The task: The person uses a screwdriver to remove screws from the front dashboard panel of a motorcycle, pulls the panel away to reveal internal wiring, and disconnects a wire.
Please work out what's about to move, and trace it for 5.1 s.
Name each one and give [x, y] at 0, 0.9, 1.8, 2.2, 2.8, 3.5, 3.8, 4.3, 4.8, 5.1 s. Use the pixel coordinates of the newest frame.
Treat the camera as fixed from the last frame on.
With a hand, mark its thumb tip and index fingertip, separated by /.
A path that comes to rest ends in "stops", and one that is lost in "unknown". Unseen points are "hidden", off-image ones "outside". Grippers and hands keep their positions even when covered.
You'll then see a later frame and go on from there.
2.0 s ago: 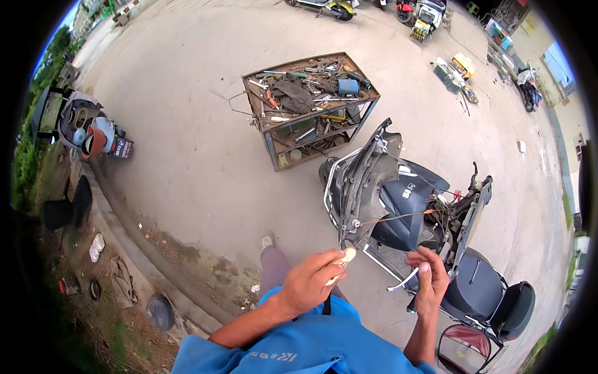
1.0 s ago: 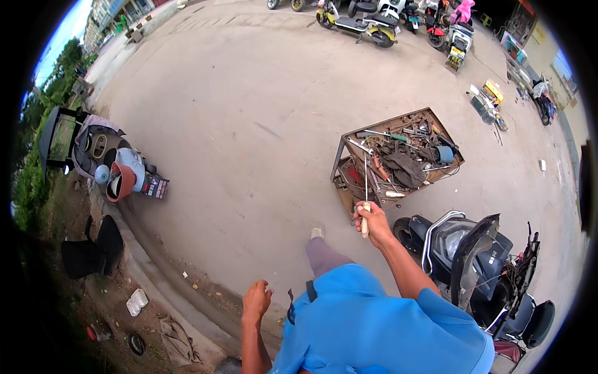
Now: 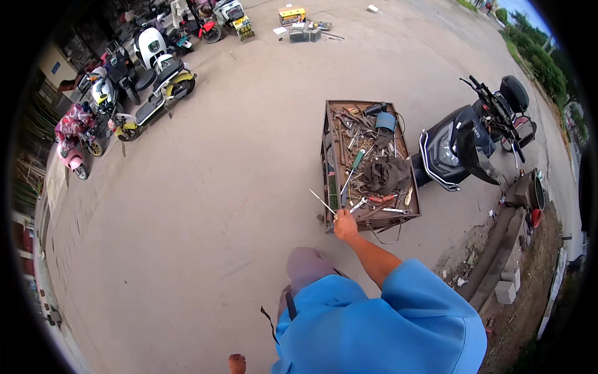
cream-handled screwdriver: [335, 214] [342, 257] [330, 130] [403, 87] [444, 81] [456, 89] [458, 91] [461, 91] stops
grey motorcycle dashboard panel: [501, 112] [501, 112] [501, 112] [501, 112] [501, 112] [501, 101] [503, 100] stops
left hand: [243, 352]/[242, 352] [188, 205]/[187, 206] [300, 32]/[301, 34] [382, 36]/[382, 38] [469, 67]/[474, 69] [484, 74]/[481, 82] [485, 73]/[484, 82] [485, 71]/[483, 81] stops
right hand: [335, 221]/[339, 215] [346, 262]/[345, 259] [323, 125]/[334, 133] [395, 85]/[402, 92] [440, 78]/[442, 83] [450, 86]/[451, 90] [451, 88]/[454, 92] [455, 88]/[459, 92] [454, 87]/[458, 92] [457, 91]/[461, 97]

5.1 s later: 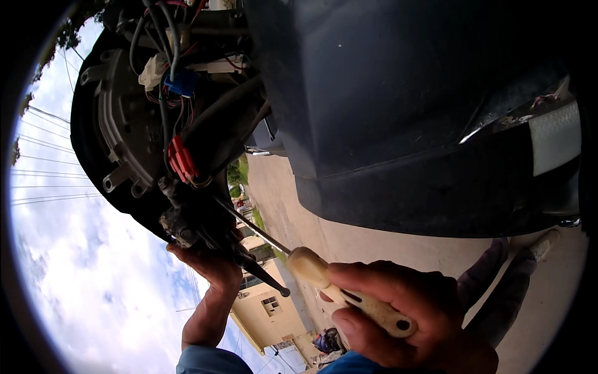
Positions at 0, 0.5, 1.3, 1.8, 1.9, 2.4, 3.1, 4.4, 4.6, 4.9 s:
cream-handled screwdriver: [306, 265] [266, 287] [186, 232] [287, 251] [267, 252] [243, 260] [281, 250] [244, 254] [308, 246] [270, 252]
grey motorcycle dashboard panel: [110, 126] [106, 122] [124, 107] [115, 111] [110, 116] [118, 114] [125, 118] [126, 111] stops
left hand: [166, 247]/[194, 207] [160, 246]/[198, 211] [181, 225]/[217, 199] [182, 227]/[218, 182] [177, 226]/[215, 180] [193, 218]/[217, 182] [201, 222]/[224, 185] [204, 217]/[220, 189] stops
right hand: [335, 307]/[334, 262] [293, 327]/[275, 304] [195, 338]/[217, 236] [388, 303]/[269, 230] [315, 312]/[261, 209] [277, 328]/[235, 235] [292, 311]/[284, 221] [266, 302]/[260, 256] [349, 275]/[366, 236] [294, 310]/[329, 242]

